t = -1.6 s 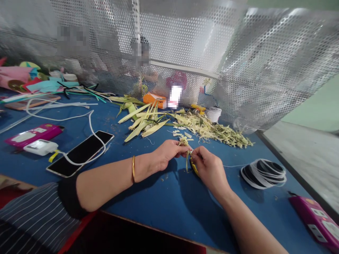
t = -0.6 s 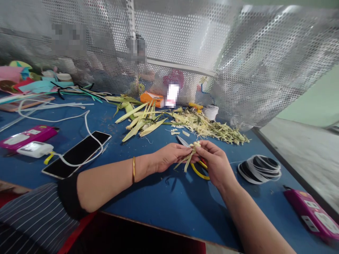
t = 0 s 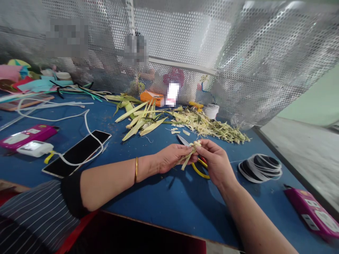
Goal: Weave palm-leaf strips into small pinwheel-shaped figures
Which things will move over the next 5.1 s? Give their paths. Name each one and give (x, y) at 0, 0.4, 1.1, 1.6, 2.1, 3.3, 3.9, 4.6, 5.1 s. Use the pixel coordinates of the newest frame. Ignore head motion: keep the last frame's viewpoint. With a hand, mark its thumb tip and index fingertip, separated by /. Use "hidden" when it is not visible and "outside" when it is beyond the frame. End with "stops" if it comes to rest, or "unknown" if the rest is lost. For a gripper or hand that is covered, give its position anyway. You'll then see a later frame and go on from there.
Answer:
pale tapered palm leaf: hidden hidden hidden hidden hidden (169, 123) (186, 133) (182, 138) (196, 146)
left hand: (198, 148)/(197, 154) (197, 151)/(193, 154) (180, 133)/(179, 139) (182, 142)/(182, 144) (175, 139)/(177, 143) (166, 126)/(168, 128) (182, 140)/(178, 138) (182, 136)/(178, 138) (172, 131)/(173, 134)
right hand: (195, 146)/(197, 145) (199, 140)/(197, 143) (200, 143)/(202, 151) (191, 149)/(191, 149) (188, 158)/(188, 159) (188, 158)/(188, 158) (182, 136)/(182, 138) (178, 138)/(181, 142) (190, 134)/(196, 140)

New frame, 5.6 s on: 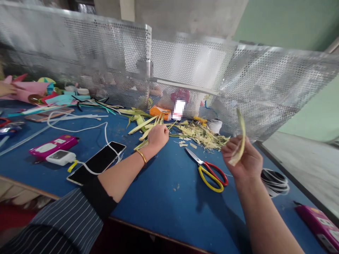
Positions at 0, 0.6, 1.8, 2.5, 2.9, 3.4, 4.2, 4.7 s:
pale tapered palm leaf: (241, 141) (201, 148) (211, 145) (186, 152) (187, 160) (185, 159) (184, 159) (188, 155)
left hand: (166, 130)/(166, 133) (202, 152)/(196, 154) (178, 142)/(180, 141) (190, 151)/(189, 151) (192, 151)/(192, 159) (191, 150)/(191, 160) (189, 148)/(189, 158) (191, 150)/(188, 160)
right hand: (241, 136)/(242, 144) (198, 148)/(199, 151) (214, 142)/(213, 143) (202, 149)/(199, 145) (198, 148)/(200, 149) (202, 148)/(204, 142) (206, 147)/(203, 149) (198, 150)/(205, 143)

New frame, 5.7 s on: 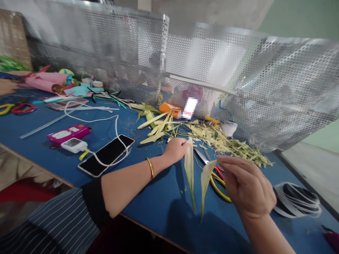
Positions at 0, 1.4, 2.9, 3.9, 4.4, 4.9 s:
yellow and red handled scissors: (215, 176) (213, 171) (220, 165) (222, 166) (224, 161) (218, 167)
pale tapered palm leaf: (189, 166) (181, 168) stops
pale tapered palm leaf piece: (206, 180) (185, 152) (192, 140) (194, 145) (192, 143) (161, 173)
left hand: (188, 144)/(185, 152) (190, 149)/(189, 153) (188, 141)/(185, 147) (190, 145)/(188, 149) (186, 142)/(186, 146) (181, 153)/(175, 158)
right hand: (223, 166)/(219, 166) (219, 177)/(215, 165) (210, 167)/(208, 155) (209, 166)/(206, 157) (214, 158)/(212, 154) (210, 160)/(212, 157)

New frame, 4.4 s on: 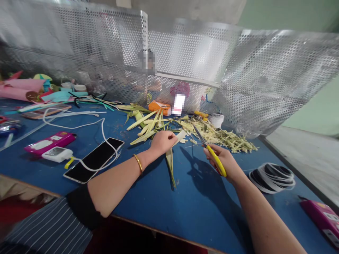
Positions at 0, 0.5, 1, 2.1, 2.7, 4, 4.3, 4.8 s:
yellow and red handled scissors: (211, 152) (208, 158) (206, 157) (207, 158) (208, 159) (194, 145) (218, 164) (218, 164)
pale tapered palm leaf: (170, 162) (170, 162) (168, 158) (173, 148) (172, 148) (175, 145) (182, 151) (188, 150)
pale tapered palm leaf piece: (179, 138) (150, 171) stops
left hand: (176, 138)/(176, 142) (171, 150)/(166, 155) (171, 150)/(169, 153) (182, 142)/(180, 143) (181, 142)/(180, 143) (180, 132)/(178, 134) (187, 139)/(184, 142) (190, 143)/(187, 146)
right hand: (202, 150)/(201, 147) (200, 153)/(202, 150) (198, 152)/(201, 149) (197, 160)/(196, 150) (197, 160)/(195, 152) (192, 147)/(192, 148) (181, 143)/(183, 150) (188, 144)/(187, 148)

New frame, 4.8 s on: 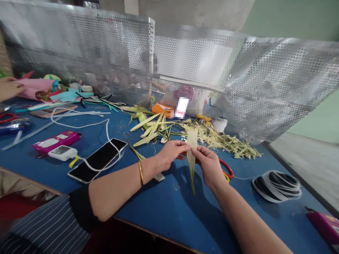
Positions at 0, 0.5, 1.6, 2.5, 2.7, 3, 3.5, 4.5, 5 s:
pale tapered palm leaf: (192, 154) (190, 156) (180, 144) (187, 149) (183, 165) (200, 156) (191, 165) (189, 154) (187, 154)
pale tapered palm leaf piece: (156, 174) (156, 174) (156, 174) (156, 174) (156, 174) (156, 174) (156, 174) (156, 174) (163, 169)
narrow palm-leaf strip: hidden hidden (200, 143) (209, 151) (207, 150) (224, 147) (207, 155) (192, 156) (189, 155)
left hand: (193, 147)/(190, 149) (196, 147)/(193, 152) (181, 143)/(181, 146) (191, 147)/(188, 152) (200, 155)/(196, 162) (200, 161)/(196, 167) (197, 161)/(195, 168) (162, 161)/(164, 163) (170, 170)/(170, 164)
right hand: (191, 147)/(190, 152) (189, 149)/(191, 156) (203, 144)/(201, 149) (198, 148)/(198, 150) (198, 148)/(196, 152) (213, 142)/(212, 148) (200, 146)/(199, 152) (194, 161)/(198, 159) (186, 157)/(187, 162)

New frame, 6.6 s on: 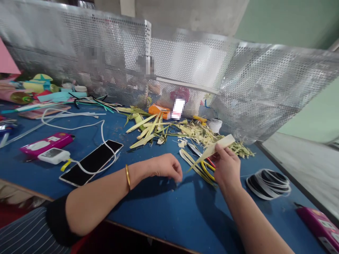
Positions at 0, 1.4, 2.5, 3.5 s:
pale tapered palm leaf piece: (213, 150) (185, 168) (185, 162) (202, 153)
left hand: (182, 181)/(181, 180) (193, 155)/(186, 159) (193, 155)/(188, 160) (174, 145)/(174, 150)
right hand: (214, 143)/(214, 146) (185, 157)/(186, 162) (188, 154)/(191, 163) (203, 159)/(203, 165)

